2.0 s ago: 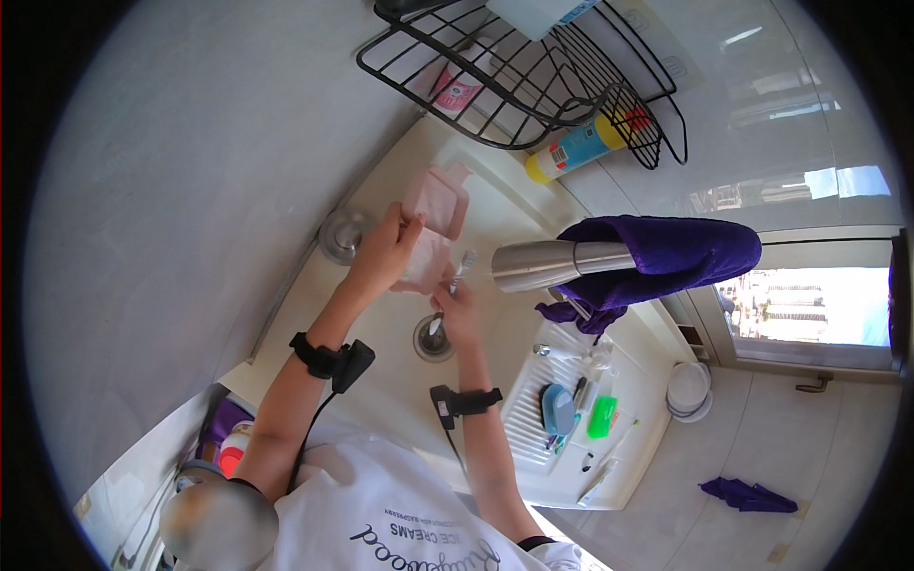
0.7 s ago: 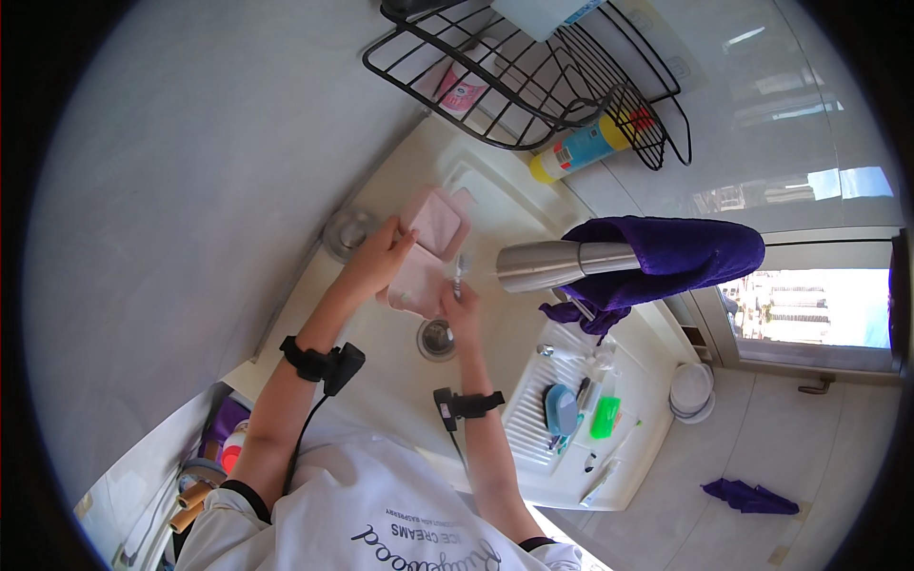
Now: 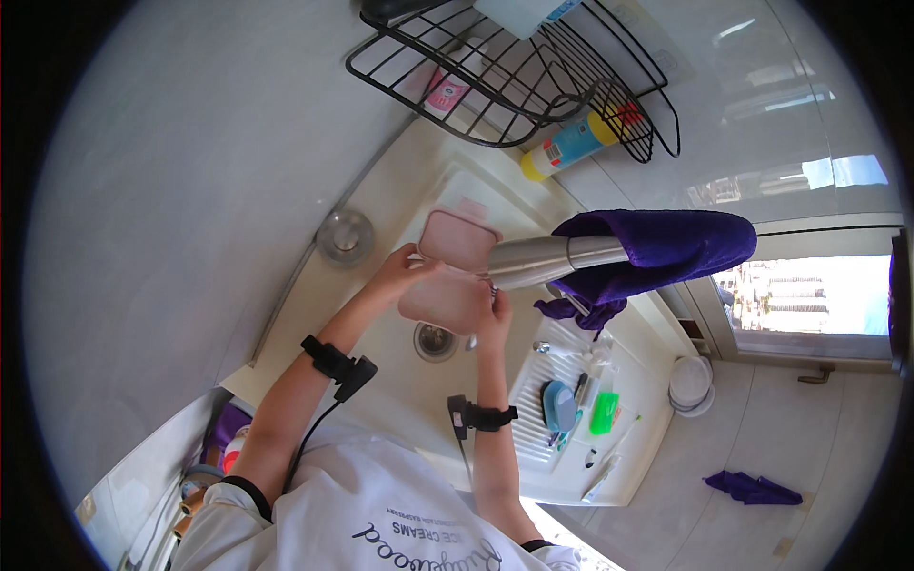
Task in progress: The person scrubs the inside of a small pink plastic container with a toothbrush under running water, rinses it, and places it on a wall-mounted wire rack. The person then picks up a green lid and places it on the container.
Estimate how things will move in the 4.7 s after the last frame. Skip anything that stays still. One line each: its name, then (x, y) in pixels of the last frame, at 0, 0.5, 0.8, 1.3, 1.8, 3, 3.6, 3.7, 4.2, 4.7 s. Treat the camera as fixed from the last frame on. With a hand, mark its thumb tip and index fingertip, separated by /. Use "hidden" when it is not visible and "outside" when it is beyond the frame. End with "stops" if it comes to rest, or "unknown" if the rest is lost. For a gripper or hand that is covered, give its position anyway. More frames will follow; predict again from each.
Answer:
pink hinged plastic container: (453, 273) (467, 287) (467, 287) (469, 292) (471, 303) (450, 296) (447, 296) (447, 295) (449, 300) (458, 308)
black and white toothbrush: (491, 297) (506, 314) (505, 313) (509, 320) (515, 327) (442, 362) (436, 362) (435, 362) (438, 367) (442, 371)
left hand: (439, 260)/(436, 258) (461, 279)/(450, 282) (460, 281)/(438, 290) (463, 280)/(426, 297) (450, 260)/(447, 307) (458, 286)/(455, 258) (453, 260)/(461, 258) (450, 260)/(462, 254) (445, 267)/(451, 261) (460, 285)/(458, 280)
right hand: (483, 287)/(479, 281) (499, 307)/(496, 302) (499, 308)/(494, 303) (502, 309)/(498, 311) (512, 315)/(508, 315) (445, 307)/(430, 314) (432, 314)/(422, 317) (431, 315)/(420, 317) (435, 319)/(430, 328) (441, 328)/(435, 336)

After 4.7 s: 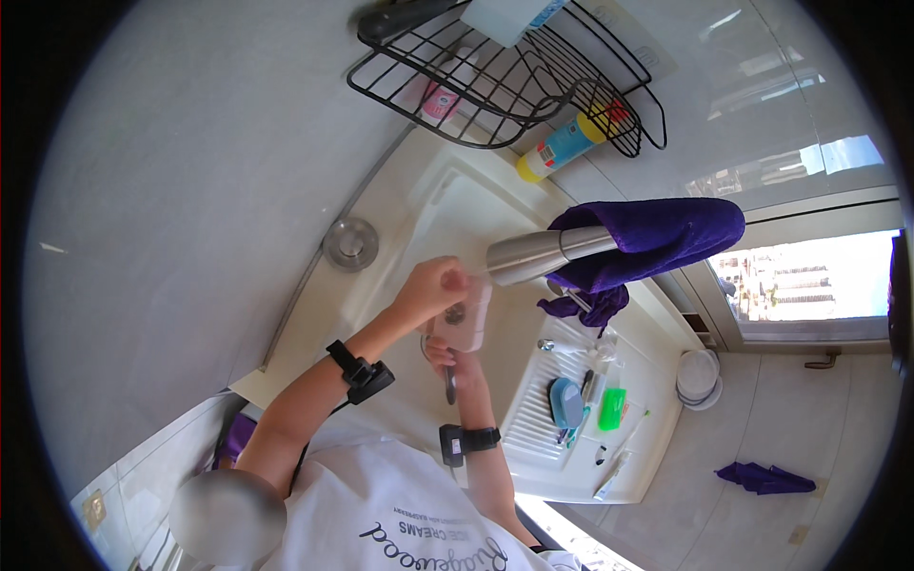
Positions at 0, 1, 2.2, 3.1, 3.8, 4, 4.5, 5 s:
pink hinged plastic container: (463, 310) (462, 307) (428, 271) (434, 254) (442, 249) (434, 251) (430, 258) (433, 266)
black and white toothbrush: (450, 373) (450, 372) (477, 281) (472, 274) (472, 321) (471, 321) (452, 303) (439, 305)
left hand: (463, 287)/(461, 282) (459, 261)/(458, 264) (412, 268)/(403, 262) (408, 263)/(414, 256) (417, 247)/(423, 256) (413, 251)/(422, 250) (410, 251)/(426, 255) (412, 252)/(428, 254)
right hand: (447, 330)/(441, 339) (449, 328)/(443, 336) (463, 284)/(462, 269) (459, 271)/(458, 263) (465, 333)/(478, 307) (466, 331)/(479, 307) (444, 322)/(450, 298) (435, 334)/(434, 302)

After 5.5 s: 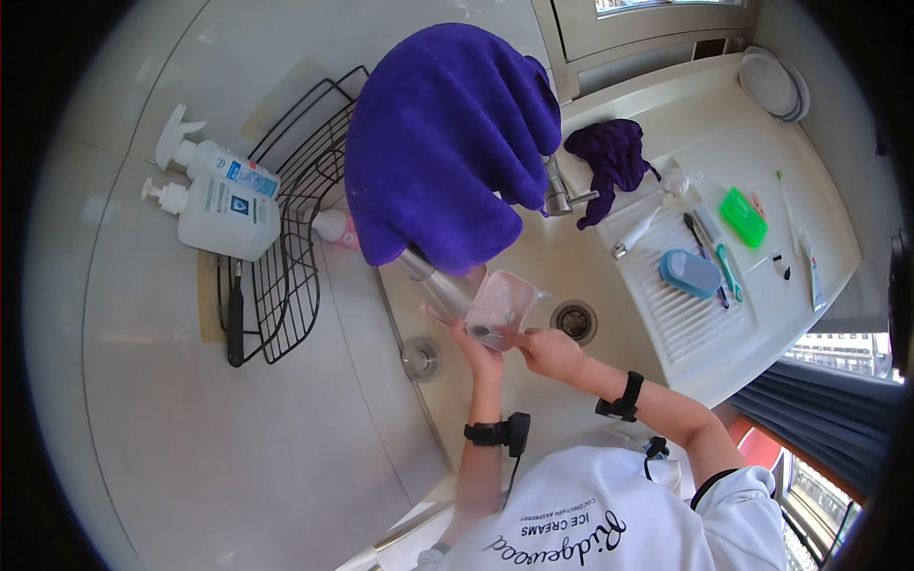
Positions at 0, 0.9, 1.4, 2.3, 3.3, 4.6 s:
pink hinged plastic container: (486, 307) (483, 310) (482, 310) (486, 304) (482, 301) (466, 304)
black and white toothbrush: (507, 338) (508, 335) (513, 311) (508, 320) (506, 342) (512, 314)
right hand: (529, 350)/(508, 336) (526, 339)/(510, 324) (524, 333)/(507, 312) (523, 347)/(502, 320) (521, 349)/(504, 333) (527, 335)/(511, 306)

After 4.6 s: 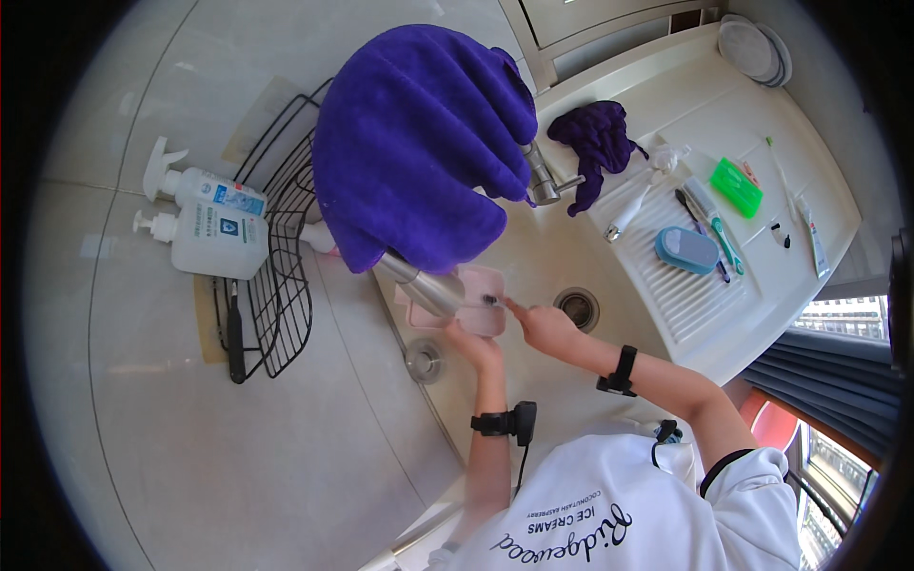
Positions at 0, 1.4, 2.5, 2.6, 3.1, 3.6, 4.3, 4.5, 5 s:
black and white toothbrush: (511, 307) (521, 299) (517, 317) (521, 306) (510, 312) (513, 328) (505, 327) (514, 333) (513, 316)
right hand: (528, 327)/(510, 300) (537, 324)/(511, 298) (536, 330)/(508, 315) (537, 326)/(511, 309) (529, 333)/(499, 312) (538, 336)/(502, 323) (527, 335)/(500, 324) (536, 337)/(505, 327) (521, 329)/(500, 308)

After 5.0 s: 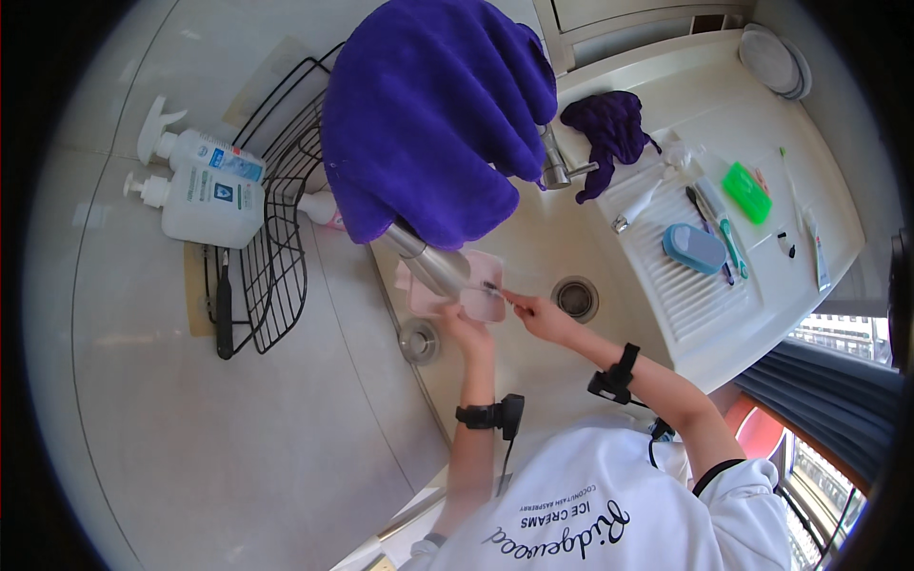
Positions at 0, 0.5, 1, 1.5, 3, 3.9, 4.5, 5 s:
black and white toothbrush: (513, 301) (504, 307) (506, 300) (496, 316) (524, 282) (531, 269) (510, 302) (515, 288)
left hand: (457, 302)/(452, 287) (459, 303)/(452, 287) (449, 304)/(448, 288) (447, 297)/(449, 288) (452, 288)/(456, 280) (452, 288)/(461, 279) (443, 295)/(443, 286) (473, 290)/(460, 281)
right hand: (520, 314)/(500, 292) (509, 317)/(493, 292) (507, 317)/(494, 291) (509, 326)/(489, 302) (543, 293)/(517, 278) (541, 284)/(518, 267) (528, 310)/(502, 297) (532, 303)/(513, 279)

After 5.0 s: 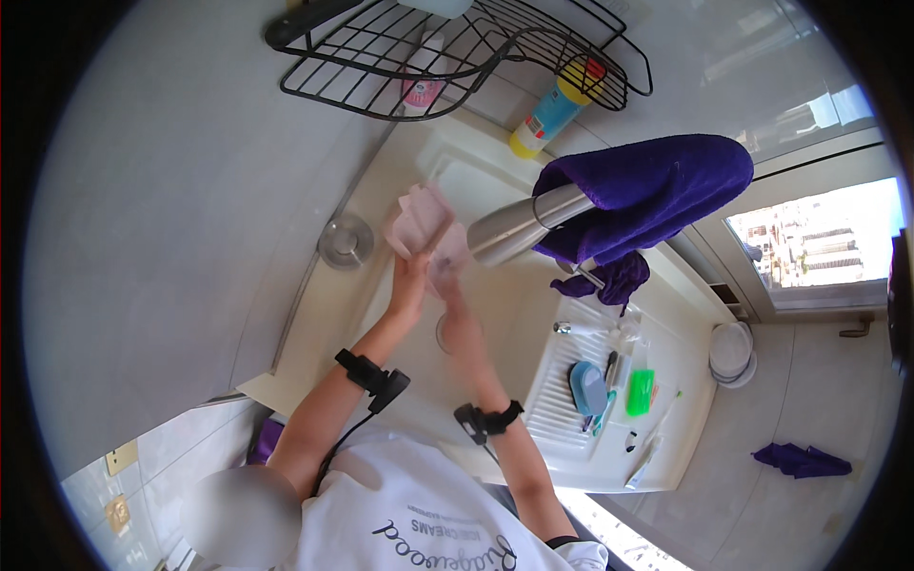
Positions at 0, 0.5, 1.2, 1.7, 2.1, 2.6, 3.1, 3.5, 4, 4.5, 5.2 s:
pink hinged plastic container: (430, 238) (439, 243) (438, 252) (435, 252) (435, 254) (436, 258) (437, 257) (435, 254) (432, 243) (419, 231) (429, 244)
black and white toothbrush: (450, 284) (475, 285) (483, 285) (493, 287) (494, 288) (475, 282) (455, 289) (445, 303) (468, 301) (444, 295) (466, 266)
left hand: (428, 252)/(418, 232) (426, 251)/(419, 233) (412, 248)/(436, 253) (406, 248)/(433, 254) (407, 249)/(433, 257) (412, 257)/(430, 262) (414, 258)/(426, 264) (415, 260)/(430, 266) (422, 262)/(432, 258) (414, 258)/(416, 258) (416, 263)/(420, 254)
right hand: (450, 307)/(455, 277) (462, 304)/(470, 275) (479, 296)/(487, 269) (489, 295)/(496, 269) (491, 298)/(499, 270) (476, 309)/(467, 285) (468, 306)/(457, 277) (466, 321)/(455, 297) (476, 314)/(467, 291) (455, 310)/(451, 281) (466, 292)/(466, 262)

